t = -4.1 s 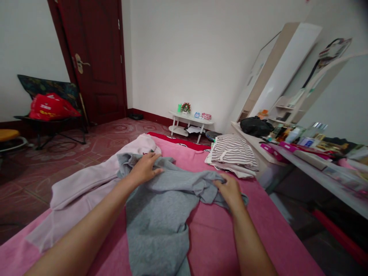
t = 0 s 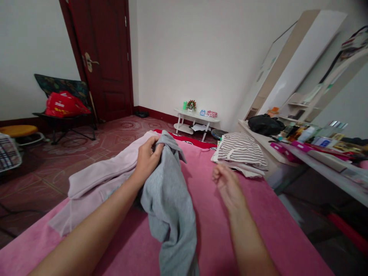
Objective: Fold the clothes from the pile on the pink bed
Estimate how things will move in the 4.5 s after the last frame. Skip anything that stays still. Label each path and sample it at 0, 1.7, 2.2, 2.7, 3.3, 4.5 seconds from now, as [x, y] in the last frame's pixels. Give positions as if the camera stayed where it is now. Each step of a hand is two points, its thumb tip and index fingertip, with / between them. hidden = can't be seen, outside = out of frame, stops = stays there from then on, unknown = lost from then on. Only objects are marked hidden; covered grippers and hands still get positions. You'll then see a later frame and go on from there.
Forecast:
gray long-sleeved shirt: [170, 199] [202, 195] [208, 197] [240, 217] [211, 233] [201, 225]
left hand: [163, 144]/[165, 142] [159, 147]/[159, 143] [181, 192]/[186, 183] [181, 178]/[181, 184] [193, 226]/[197, 226] [181, 187]/[178, 171]
right hand: [218, 169]/[218, 171] [243, 176]/[242, 167] [230, 180]/[228, 176] unknown

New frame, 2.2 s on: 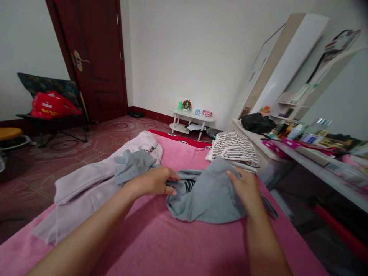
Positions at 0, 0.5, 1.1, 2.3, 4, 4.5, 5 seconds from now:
gray long-sleeved shirt: [201, 195] [231, 213] [203, 231] [195, 223] [224, 254] [207, 238] [184, 203]
left hand: [174, 192]/[180, 183] [174, 177]/[174, 184] [184, 225]/[188, 225] [175, 187]/[173, 170] [216, 206]/[226, 209] [122, 180]/[122, 179] [162, 138]/[161, 121]

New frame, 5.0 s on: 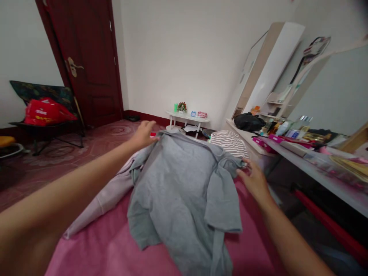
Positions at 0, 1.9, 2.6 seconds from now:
gray long-sleeved shirt: [181, 195] [183, 208] [188, 200]
left hand: [159, 138]/[158, 123] outside/[151, 272] [183, 192]/[185, 180]
right hand: [236, 168]/[239, 158] [231, 249]/[216, 229] [217, 169]/[216, 165]

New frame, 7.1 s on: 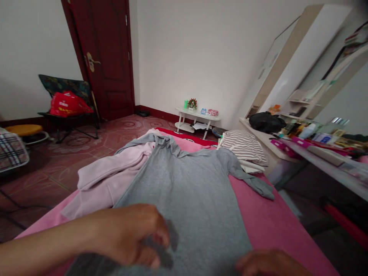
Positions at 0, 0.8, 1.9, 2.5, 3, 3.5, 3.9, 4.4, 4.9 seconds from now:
gray long-sleeved shirt: [187, 203] [192, 185] [187, 190] [188, 190] [184, 196] [181, 206] [176, 205] [176, 194] [179, 194]
left hand: [170, 243]/[179, 234] [193, 179]/[198, 174] [189, 166]/[183, 159] [187, 151]/[183, 145] [186, 163]/[182, 157] [150, 178]/[156, 164] [140, 178]/[145, 178] [141, 138]/[138, 139] [142, 127]/[139, 129]

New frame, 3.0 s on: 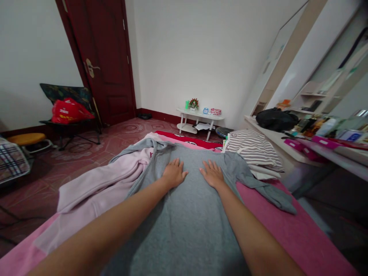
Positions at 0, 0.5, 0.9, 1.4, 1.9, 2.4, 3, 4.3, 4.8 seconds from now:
gray long-sleeved shirt: [187, 211] [182, 226] [176, 226] [176, 210] [180, 209] [180, 222] [168, 237] [199, 205] [198, 199]
left hand: [188, 171]/[183, 163] [145, 192]/[152, 175] [132, 194]/[139, 192] [135, 144]/[133, 145] [137, 132]/[134, 134] [176, 171]/[189, 166] outside/[78, 272] outside [185, 184]/[185, 173]
right hand: [201, 168]/[204, 161] [209, 183]/[211, 173] [218, 187]/[217, 178] [186, 186]/[185, 177] [188, 185]/[186, 177] [188, 186]/[183, 184] [190, 180]/[195, 162] [211, 166]/[208, 165] [195, 150]/[194, 148]

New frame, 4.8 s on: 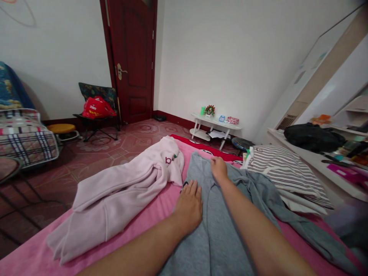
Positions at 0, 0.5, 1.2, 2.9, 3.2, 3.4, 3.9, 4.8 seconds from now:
gray long-sleeved shirt: [216, 222] [213, 219] [212, 220] [216, 243] [220, 246] [221, 247] [223, 243] [224, 236]
left hand: [202, 200]/[201, 187] [202, 200]/[202, 187] [202, 199]/[201, 185] [203, 202]/[202, 188] [203, 202]/[202, 188] [203, 202]/[202, 188] [202, 202]/[202, 188] [200, 178]/[198, 166]
right hand: [214, 161]/[211, 158] [200, 155]/[202, 157] [194, 157]/[194, 151] [259, 246]/[260, 255] unknown

